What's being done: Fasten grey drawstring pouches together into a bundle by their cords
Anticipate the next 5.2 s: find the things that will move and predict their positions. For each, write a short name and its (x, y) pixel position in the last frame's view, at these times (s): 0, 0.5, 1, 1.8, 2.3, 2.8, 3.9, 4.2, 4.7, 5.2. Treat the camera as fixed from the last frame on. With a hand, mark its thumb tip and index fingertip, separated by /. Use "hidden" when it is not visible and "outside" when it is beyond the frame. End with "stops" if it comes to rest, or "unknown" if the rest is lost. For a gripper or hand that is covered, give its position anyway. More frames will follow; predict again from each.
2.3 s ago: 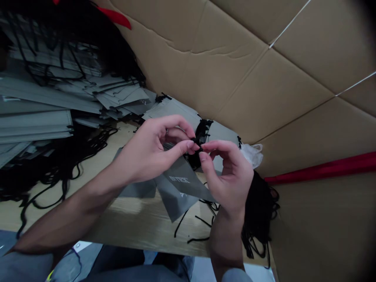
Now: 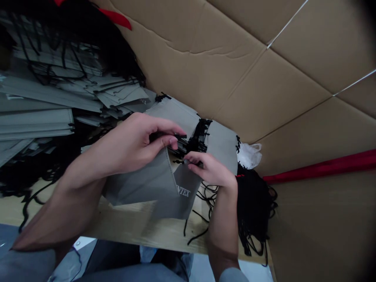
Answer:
grey INTEX drawstring pouch: (141, 179) (144, 188) (135, 169) (127, 160) (127, 160) (126, 161) (125, 161) (126, 161) (167, 173) (183, 174)
grey INTEX drawstring pouch: (180, 190) (205, 191) (208, 198) (207, 201) (207, 202) (206, 202) (205, 202) (205, 202) (198, 184) (195, 195)
left hand: (176, 138)/(186, 137) (185, 149)/(191, 151) (183, 150)/(190, 155) (178, 149)/(189, 160) (178, 149)/(189, 159) (180, 150)/(188, 158) (180, 152)/(190, 160) (180, 152)/(189, 159) (184, 153)/(191, 157) (191, 154)/(197, 159)
right hand: (190, 165)/(184, 163) (205, 159)/(206, 164) (206, 160)/(208, 169) (203, 163)/(207, 171) (202, 163)/(205, 170) (201, 163)/(205, 170) (200, 163)/(204, 170) (200, 164)/(204, 171) (187, 167)/(187, 169) (198, 153)/(196, 165)

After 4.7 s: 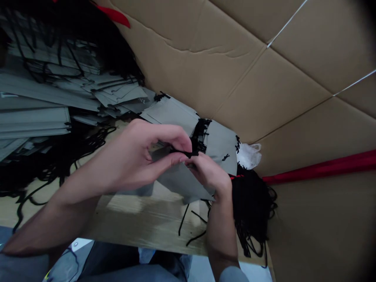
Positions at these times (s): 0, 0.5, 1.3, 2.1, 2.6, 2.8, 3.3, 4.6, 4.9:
grey INTEX drawstring pouch: (164, 174) (180, 174) (183, 175) (188, 203) (186, 186) (189, 190) (187, 185) (185, 183) (192, 191)
grey INTEX drawstring pouch: (197, 184) (193, 196) stops
left hand: (182, 152)/(189, 157) (189, 154)/(195, 159) (189, 168)/(192, 161) (186, 167)/(189, 163) (185, 162)/(191, 157) (189, 165)/(194, 162) (188, 162)/(194, 160) (194, 165)/(196, 162) (189, 170)/(193, 168)
right hand: (186, 167)/(186, 169) (196, 153)/(194, 165) (195, 155)/(194, 170) (198, 153)/(194, 169) (214, 153)/(196, 170) (199, 152)/(194, 170) (192, 160)/(194, 156) (192, 161)/(201, 161) (190, 163)/(197, 166)

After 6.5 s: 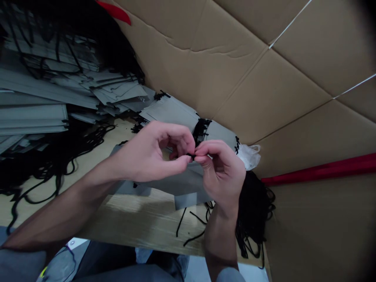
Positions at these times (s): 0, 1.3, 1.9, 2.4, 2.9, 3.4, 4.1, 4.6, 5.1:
grey INTEX drawstring pouch: (173, 180) (146, 177) (138, 192) (138, 200) stops
grey INTEX drawstring pouch: (187, 198) (187, 194) (195, 197) (204, 202) (208, 206) stops
left hand: (191, 162)/(191, 160) (166, 156)/(169, 158) (181, 152)/(181, 155) (187, 155)/(184, 159) (188, 158)/(187, 165) stops
right hand: (197, 153)/(195, 158) (173, 171)/(171, 170) (184, 162)/(183, 163) (189, 166)/(194, 173) (188, 171)/(192, 173) stops

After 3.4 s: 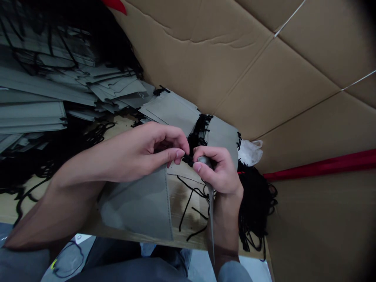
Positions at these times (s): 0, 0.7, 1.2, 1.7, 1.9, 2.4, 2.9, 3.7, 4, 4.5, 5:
grey INTEX drawstring pouch: (139, 202) (138, 201) (138, 201) (138, 201) (138, 200) (142, 198) (165, 189) (136, 211) (153, 201) (138, 207) (129, 210)
grey INTEX drawstring pouch: (211, 204) (212, 204) (212, 204) (213, 204) (212, 204) (207, 195) (199, 186) (201, 217) (206, 202) (198, 192) (200, 197)
left hand: (189, 155)/(189, 162) (189, 156)/(189, 164) (188, 156)/(189, 164) (189, 156)/(189, 164) (189, 155)/(190, 164) (191, 158)/(181, 155) (195, 159)/(188, 165) (201, 168)/(179, 183) (199, 152)/(180, 169) (202, 154)/(189, 167) (201, 160)/(177, 171)
right hand: (189, 169)/(195, 169) (189, 170)/(195, 170) (189, 170)/(195, 169) (189, 171)/(195, 170) (189, 170)/(195, 169) (191, 163)/(193, 158) (191, 159)/(195, 155) (195, 178)/(205, 167) (211, 164)/(211, 152) (216, 145)/(220, 146) (213, 147)/(219, 145)

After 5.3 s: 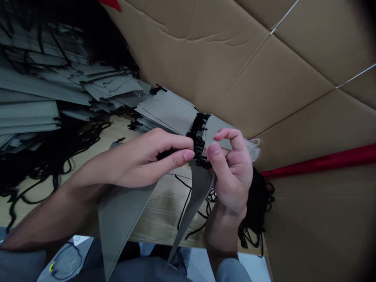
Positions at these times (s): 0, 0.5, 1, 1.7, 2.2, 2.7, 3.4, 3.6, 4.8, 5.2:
grey INTEX drawstring pouch: (123, 210) (123, 211) (123, 211) (124, 209) (130, 167) (157, 171) (167, 168) (155, 185) (153, 183) (152, 183)
grey INTEX drawstring pouch: (197, 196) (196, 197) (196, 197) (202, 195) (201, 196) (207, 191) (201, 194) (204, 194) (192, 191) (193, 190)
left hand: (197, 156)/(173, 169) (197, 159)/(173, 171) (197, 158)/(175, 172) (196, 158)/(175, 169) (160, 99)/(141, 140) unknown
right hand: (208, 146)/(216, 143) (209, 146)/(215, 143) (209, 146)/(215, 143) (214, 143)/(215, 145) (198, 140)/(192, 141) (197, 147)/(197, 150) (189, 153)/(189, 152) (194, 149)/(199, 146) (215, 133)/(209, 136) (216, 134)/(210, 136)

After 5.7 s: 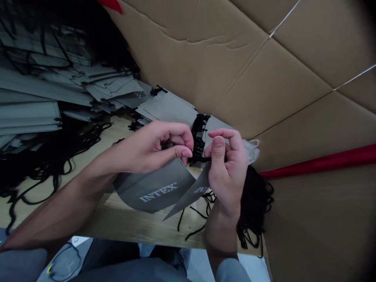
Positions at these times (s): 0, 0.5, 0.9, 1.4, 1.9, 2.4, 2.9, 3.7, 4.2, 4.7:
grey INTEX drawstring pouch: (153, 184) (158, 186) (163, 181) (166, 171) (162, 179) (153, 207) (166, 201) (173, 192) (176, 200) (176, 208)
grey INTEX drawstring pouch: (194, 192) (203, 201) (201, 195) (200, 190) (198, 191) (200, 194) (201, 184) (202, 188) (204, 194) (203, 201)
left hand: (196, 155)/(191, 156) (197, 151)/(192, 144) (189, 152)/(189, 158) (181, 152)/(187, 158) (183, 154)/(183, 163) (184, 156)/(188, 167) (203, 151)/(204, 147) (198, 149)/(199, 154) (191, 159)/(192, 162) (187, 165)/(188, 168)
right hand: (215, 136)/(208, 137) (185, 163)/(192, 146) (193, 156)/(195, 155) (191, 158)/(190, 155) (191, 159)/(191, 158) (192, 156)/(197, 153) (200, 151)/(211, 151) (202, 156)/(201, 155) (199, 161)/(197, 161) (196, 167)/(193, 168)

